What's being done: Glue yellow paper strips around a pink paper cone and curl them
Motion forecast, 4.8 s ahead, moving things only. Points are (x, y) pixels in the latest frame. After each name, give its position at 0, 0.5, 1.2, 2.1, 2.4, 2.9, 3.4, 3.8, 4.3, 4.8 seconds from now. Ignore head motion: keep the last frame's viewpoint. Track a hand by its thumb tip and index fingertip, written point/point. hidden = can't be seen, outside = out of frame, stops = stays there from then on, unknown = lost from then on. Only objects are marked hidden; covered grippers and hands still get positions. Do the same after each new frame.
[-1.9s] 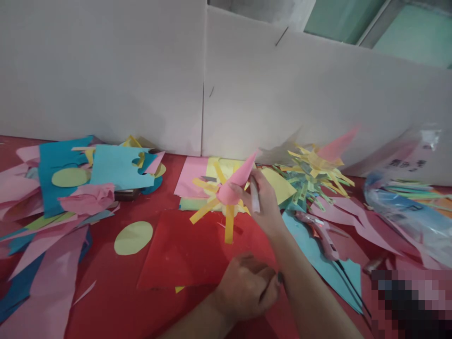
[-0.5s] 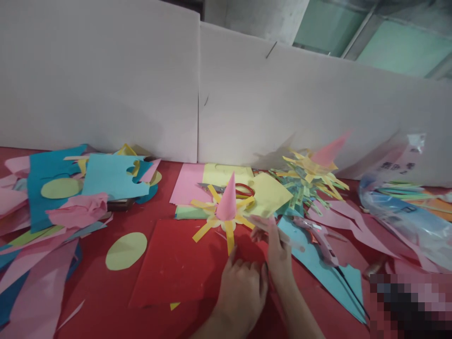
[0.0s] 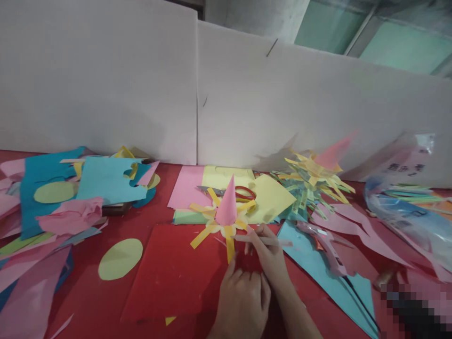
left hand: (257, 277)/(260, 293) (257, 280)/(262, 295) (256, 279)/(263, 296) (256, 280)/(261, 295) (257, 280)/(260, 294) (258, 283)/(259, 296) (257, 282)/(258, 294) (258, 286)/(256, 293) (257, 286)/(256, 292) (251, 292)/(254, 292)

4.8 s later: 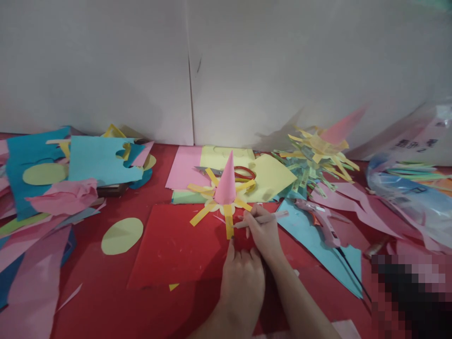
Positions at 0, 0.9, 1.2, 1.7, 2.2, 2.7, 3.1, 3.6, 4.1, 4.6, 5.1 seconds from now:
left hand: (249, 262)/(251, 262) (250, 262)/(251, 263) (250, 263)/(251, 261) (252, 262)/(251, 262) (249, 253)/(247, 265) (202, 192)/(201, 209) (209, 189)/(213, 205) (219, 199)/(231, 205) (219, 202)/(232, 207) (219, 202)/(231, 208) (220, 201)/(229, 211)
right hand: (244, 211)/(253, 225) (241, 211)/(250, 226) (241, 211)/(250, 224) (243, 213)/(251, 225) (243, 214)/(251, 225) (257, 207)/(252, 220) (253, 205)/(252, 219) (252, 205)/(253, 222) (250, 205)/(251, 222) (245, 209)/(252, 227) (244, 210)/(250, 227)

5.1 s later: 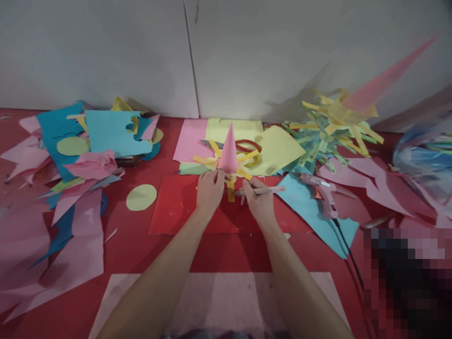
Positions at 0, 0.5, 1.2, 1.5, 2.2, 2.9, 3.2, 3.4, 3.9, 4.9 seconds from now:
left hand: (222, 173)/(231, 182) (222, 173)/(230, 182) (222, 173)/(231, 181) (221, 174)/(231, 182) (222, 172)/(231, 180) (221, 172)/(231, 181) (222, 173)/(231, 181) (222, 172)/(231, 181) (212, 166)/(223, 171) (224, 171)/(229, 173)
right hand: (244, 181)/(248, 196) (241, 181)/(246, 197) (244, 183)/(249, 196) (247, 182)/(249, 195) (243, 183)/(245, 196) (241, 185)/(244, 197) (244, 184)/(249, 197) (245, 183)/(249, 196) (262, 175)/(259, 170) (249, 185)/(242, 179)

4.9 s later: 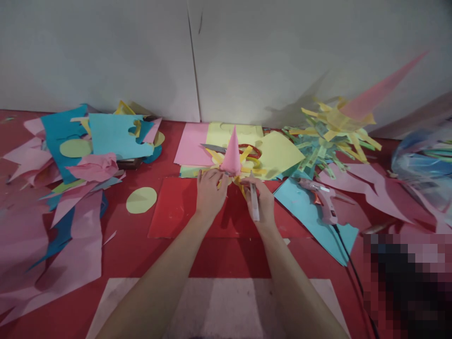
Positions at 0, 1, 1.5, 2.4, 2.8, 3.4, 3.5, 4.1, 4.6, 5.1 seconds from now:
pale pink pen: (254, 201) (254, 199) (255, 200) (253, 203) (253, 204) (266, 198) stops
left hand: (225, 175)/(230, 177) (233, 181)/(238, 181) (224, 174)/(231, 171) (212, 169)/(221, 166) (211, 169)/(221, 167) (180, 169)/(188, 162) (179, 169)/(185, 162) (183, 168)/(191, 159) (196, 166)/(211, 166) (212, 167)/(226, 174)
right hand: (249, 190)/(243, 183) (243, 188)/(243, 180) (243, 187)/(243, 183) (240, 191)/(239, 187) (240, 188)/(239, 186) (259, 179)/(253, 181) (259, 179)/(252, 181) (251, 181)/(246, 183) stops

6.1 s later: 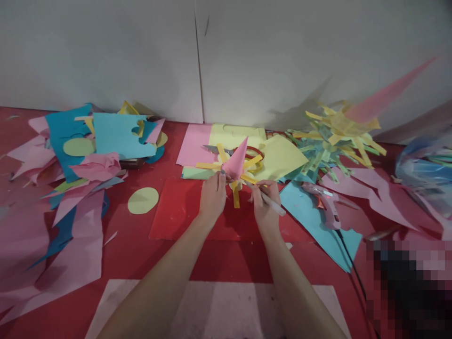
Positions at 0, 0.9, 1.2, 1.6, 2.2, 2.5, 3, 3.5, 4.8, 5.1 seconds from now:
pale pink pen: (269, 201) (262, 197) (261, 197) (260, 197) (259, 197) (259, 197) (261, 197) stops
right hand: (254, 186)/(259, 186) (246, 187)/(247, 190) (244, 189)/(245, 189) (244, 189)/(245, 191) (244, 189)/(244, 190) (244, 189)/(244, 189) (245, 188)/(247, 191) stops

